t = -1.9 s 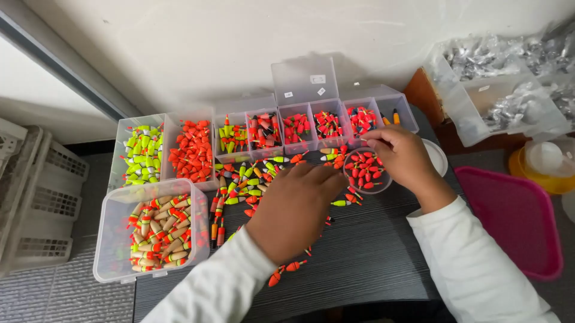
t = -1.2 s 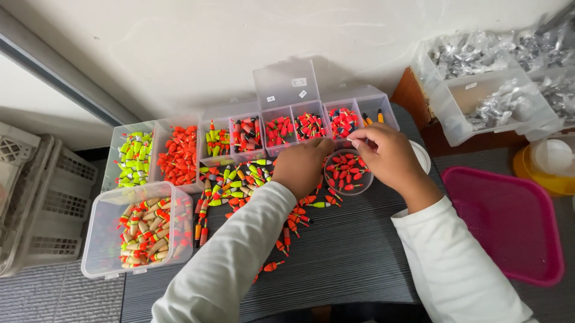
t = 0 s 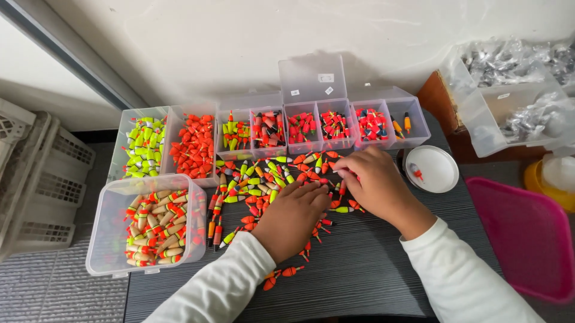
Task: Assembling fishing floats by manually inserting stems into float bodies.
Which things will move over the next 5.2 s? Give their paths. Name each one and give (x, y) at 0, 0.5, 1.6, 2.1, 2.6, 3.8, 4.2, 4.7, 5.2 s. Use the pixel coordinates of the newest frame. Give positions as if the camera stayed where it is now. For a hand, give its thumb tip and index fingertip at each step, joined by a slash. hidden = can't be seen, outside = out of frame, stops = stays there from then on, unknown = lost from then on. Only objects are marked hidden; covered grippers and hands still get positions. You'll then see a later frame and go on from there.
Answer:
small red float with dark end: hidden (272, 207) (279, 216) (283, 215) (283, 215) hidden hidden hidden hidden
left hand: (315, 214)/(329, 203) (277, 213)/(272, 205) (275, 215)/(281, 211) (283, 216)/(282, 213) (279, 213)/(280, 217) unknown
right hand: (341, 171)/(335, 169) (333, 172)/(329, 170) (289, 219)/(286, 215) (290, 218)/(297, 217) (290, 217)/(289, 210) (294, 167)/(286, 159) (239, 182)/(213, 168) (232, 179)/(238, 179) (223, 213)/(225, 199)

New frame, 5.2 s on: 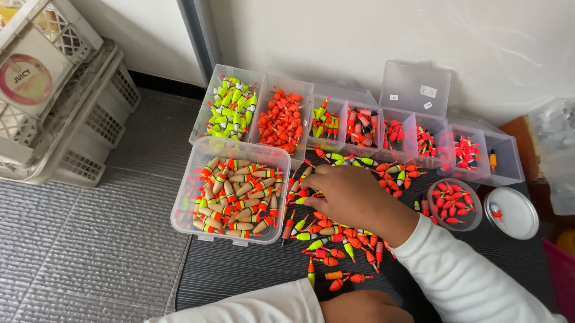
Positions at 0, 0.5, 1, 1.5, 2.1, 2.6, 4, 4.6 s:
red and black float: hidden hidden (420, 273) (426, 301) (428, 297) (425, 286) hidden hidden
left hand: outside (421, 304)/(426, 272) (412, 273)/(400, 270) (416, 280)/(405, 294) (423, 282)/(398, 297) (422, 284)/(395, 287) outside (410, 322)/(416, 275)
right hand: (305, 202)/(305, 187) (362, 220)/(346, 198) (422, 280)/(424, 266) (425, 301)/(431, 294) (442, 311)/(417, 288) (427, 303)/(411, 270) (487, 158)/(477, 153) (412, 221)/(416, 207)

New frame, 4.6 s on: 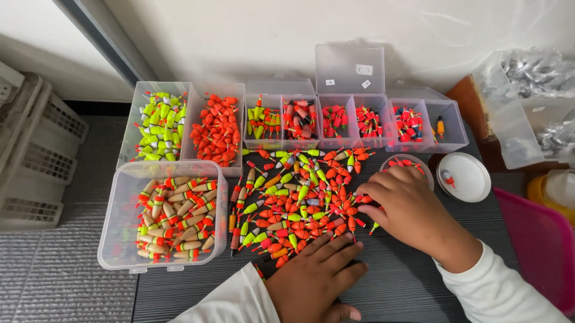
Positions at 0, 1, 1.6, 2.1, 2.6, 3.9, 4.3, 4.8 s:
orange oval float: (364, 199) (341, 259) (341, 254) (345, 252) (345, 253) hidden hidden hidden
orange oval float: hidden hidden hidden hidden hidden (324, 250) (343, 244) (365, 275)
left hand: (359, 318)/(365, 267) (349, 266)/(339, 261) (349, 258)/(338, 251) (347, 257)/(337, 246) (348, 257)/(336, 246) outside (362, 313)/(356, 287) (349, 277)/(353, 273)
right hand: (360, 210)/(362, 195) (354, 261)/(350, 260) (354, 253)/(351, 256) (358, 252)/(354, 255) (357, 254)/(353, 255) (319, 236)/(328, 236) (351, 261)/(346, 239) (359, 278)/(362, 268)

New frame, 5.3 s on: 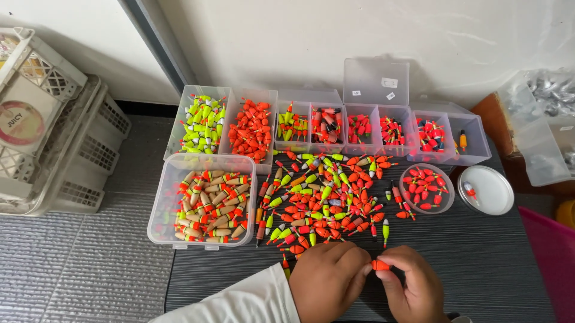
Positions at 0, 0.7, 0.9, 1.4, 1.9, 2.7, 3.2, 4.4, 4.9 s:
orange oval float: (381, 265) (382, 270) (381, 267) (381, 271) (381, 263) (374, 267) (369, 270) (379, 285) (380, 285)
left hand: (371, 265)/(366, 262) (370, 268)/(367, 266) (371, 269)/(368, 266) (372, 270)/(367, 269) (365, 270)/(369, 269) (344, 269)/(330, 256) (366, 273)/(362, 263) (379, 289)/(379, 284) (379, 291)/(381, 289)
right hand: (383, 271)/(380, 259) (385, 277)/(382, 261) (383, 274)/(381, 259) (382, 279)/(381, 263) (385, 268)/(381, 265) (377, 266)/(379, 255) (373, 276)/(375, 258) (386, 283)/(378, 282) (387, 282)/(381, 284)

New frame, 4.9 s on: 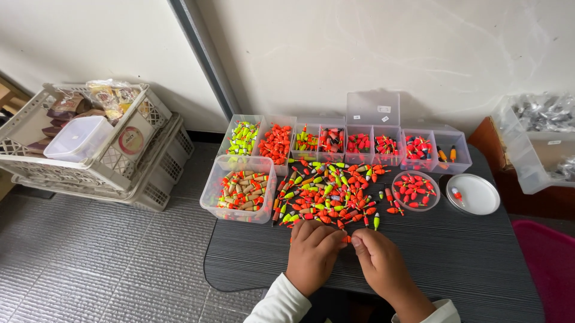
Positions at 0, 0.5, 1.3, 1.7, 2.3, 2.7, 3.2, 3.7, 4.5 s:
orange oval float: (348, 239) (344, 240) (351, 226) (317, 197) hidden hidden hidden hidden hidden
orange oval float: hidden hidden hidden hidden (292, 222) (308, 219) (327, 205) stops
left hand: (343, 238)/(344, 235) (347, 242)/(344, 235) (351, 229)/(350, 223) (313, 193)/(308, 207) (226, 206)/(230, 203) (250, 198)/(252, 195) (323, 203)/(334, 210) (324, 202)/(329, 201) (327, 202)/(326, 204)
right hand: (355, 240)/(354, 245) (355, 241)/(354, 245) (362, 229)/(359, 235) (324, 200)/(325, 202) (291, 187)/(296, 192) (309, 225)/(314, 223) (346, 222)/(341, 214) (344, 214)/(341, 207) (347, 214)/(342, 207)

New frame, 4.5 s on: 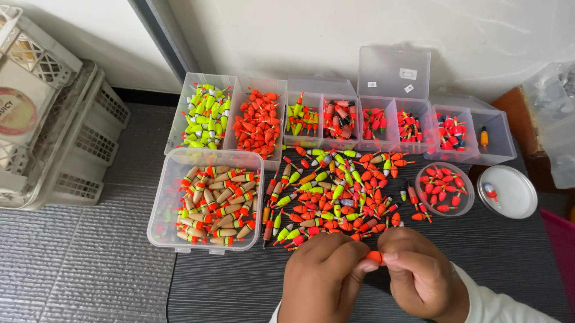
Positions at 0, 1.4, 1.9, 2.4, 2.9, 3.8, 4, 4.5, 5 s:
orange oval float: hidden hidden hidden (351, 238) (366, 251) (384, 256) (384, 256) (390, 260) (377, 250)
left hand: (375, 259)/(367, 254) (263, 266)/(252, 250) (258, 269)/(252, 260) (316, 237)/(317, 223) (360, 243)/(354, 234) (383, 253)/(379, 248) (388, 257)/(381, 245) (386, 256)/(379, 254) (384, 251)/(372, 242)
right hand: (392, 260)/(392, 258) (292, 132)/(281, 122) (315, 241)/(311, 225) (343, 250)/(350, 235) (364, 256)/(365, 243) (398, 255)/(391, 247) (402, 262)/(396, 254) (404, 262)/(399, 254) (396, 252)/(392, 244)

